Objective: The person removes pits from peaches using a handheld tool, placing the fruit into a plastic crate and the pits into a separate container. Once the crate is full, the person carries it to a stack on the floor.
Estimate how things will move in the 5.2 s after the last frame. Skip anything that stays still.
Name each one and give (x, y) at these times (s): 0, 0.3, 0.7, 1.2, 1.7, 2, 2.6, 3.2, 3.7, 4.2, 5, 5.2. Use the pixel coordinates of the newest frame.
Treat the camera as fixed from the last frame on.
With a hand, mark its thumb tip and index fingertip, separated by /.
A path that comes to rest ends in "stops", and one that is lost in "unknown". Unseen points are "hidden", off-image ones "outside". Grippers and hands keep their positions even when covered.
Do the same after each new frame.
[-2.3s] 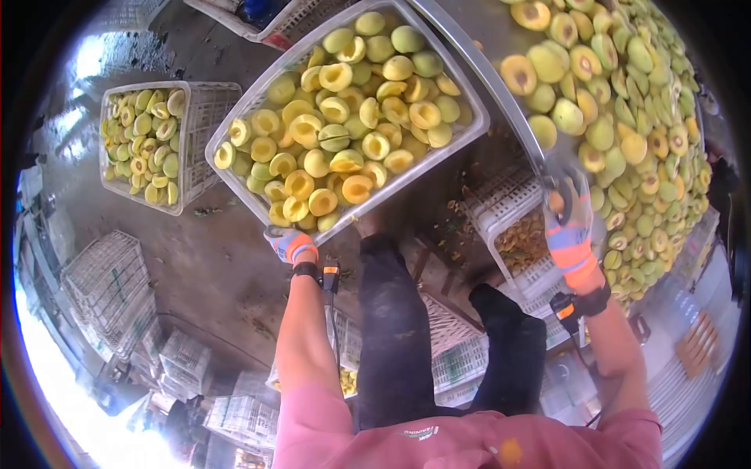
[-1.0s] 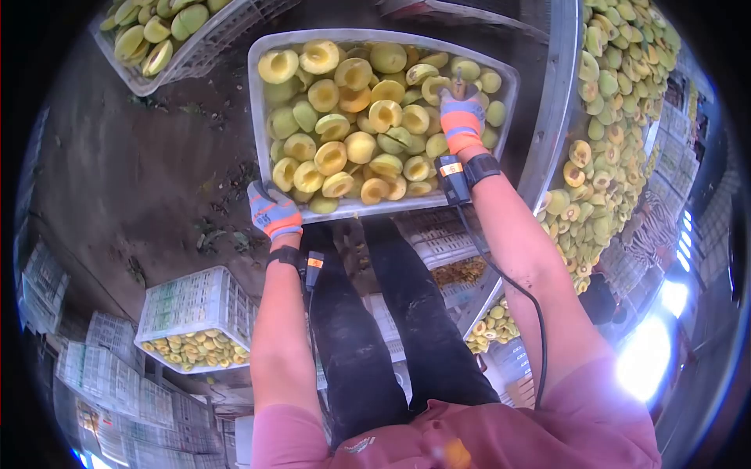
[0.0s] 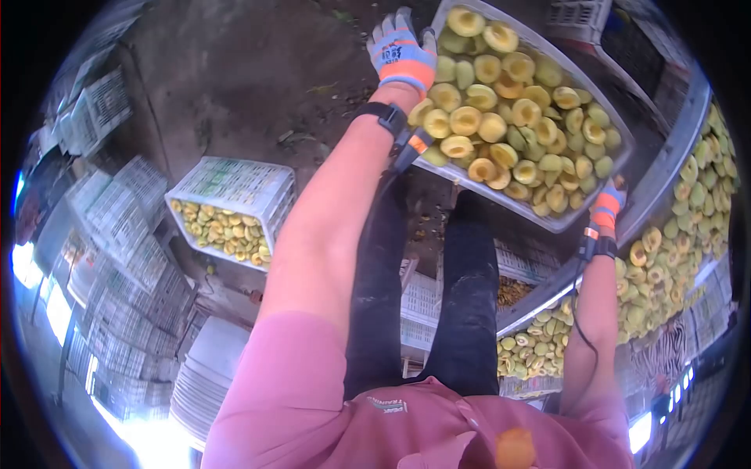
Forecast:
white plastic crate of peach halves: (516, 117) (518, 115) (515, 116) (387, 150) (248, 306) (236, 301) (243, 297) (204, 311) (204, 292) (212, 275) (210, 315) (210, 315)
small metal pitting tool: (618, 182) (612, 184) (582, 182) (465, 185) (155, 240) (148, 246) (148, 259) (142, 301) (147, 269) (145, 237) (203, 353) (213, 357)
left hand: (434, 35)/(410, 19) (435, 53)/(418, 52) (423, 55)/(417, 57) (260, 144)/(267, 141) (239, 349)/(244, 348) (276, 354)/(278, 357) (298, 343)/(299, 339) (275, 352)/(276, 345) (253, 335)/(253, 330) (260, 330)/(260, 326) (424, 326)/(427, 315) (487, 329)/(487, 323)
right hand: (607, 172)/(612, 167) (597, 174)/(596, 172) (603, 179)/(596, 175) (542, 195)/(535, 198) (197, 256)/(189, 251) (160, 253)/(157, 246) (162, 265)/(160, 259) (149, 304)/(150, 299) (154, 269)/(154, 264) (145, 232)/(145, 228) (212, 356)/(209, 347) (222, 354)/(221, 349)

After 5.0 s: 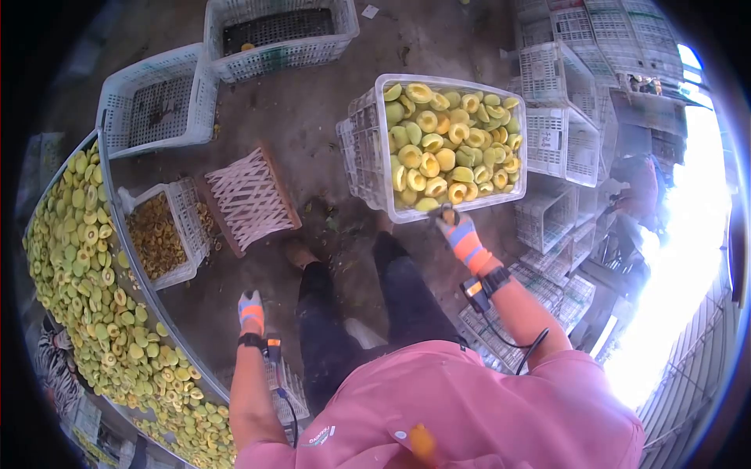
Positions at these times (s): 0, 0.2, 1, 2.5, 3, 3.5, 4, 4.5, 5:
small metal pitting tool: (448, 216) (466, 106) (432, 81) (411, 112) (416, 108) (411, 115) (419, 107) (424, 101) (433, 95)
yellow-green peach half: hidden hidden hidden hidden hidden (376, 94) (389, 104) hidden hidden
left hand: (257, 290)/(258, 288) (239, 325)/(243, 325) (270, 278)/(276, 279) (296, 243)/(297, 240) (393, 95)/(397, 74) (383, 109)/(374, 91) (394, 120)/(376, 94) (411, 122)/(407, 101) (293, 180)/(284, 169)
right hand: (436, 220)/(439, 210) (447, 115)/(448, 115) (423, 92)/(433, 74) (404, 116)/(417, 103) (407, 113)/(419, 113) (406, 118)/(414, 108) (412, 109)/(421, 101) (416, 104)/(428, 90) (421, 100)/(425, 89)

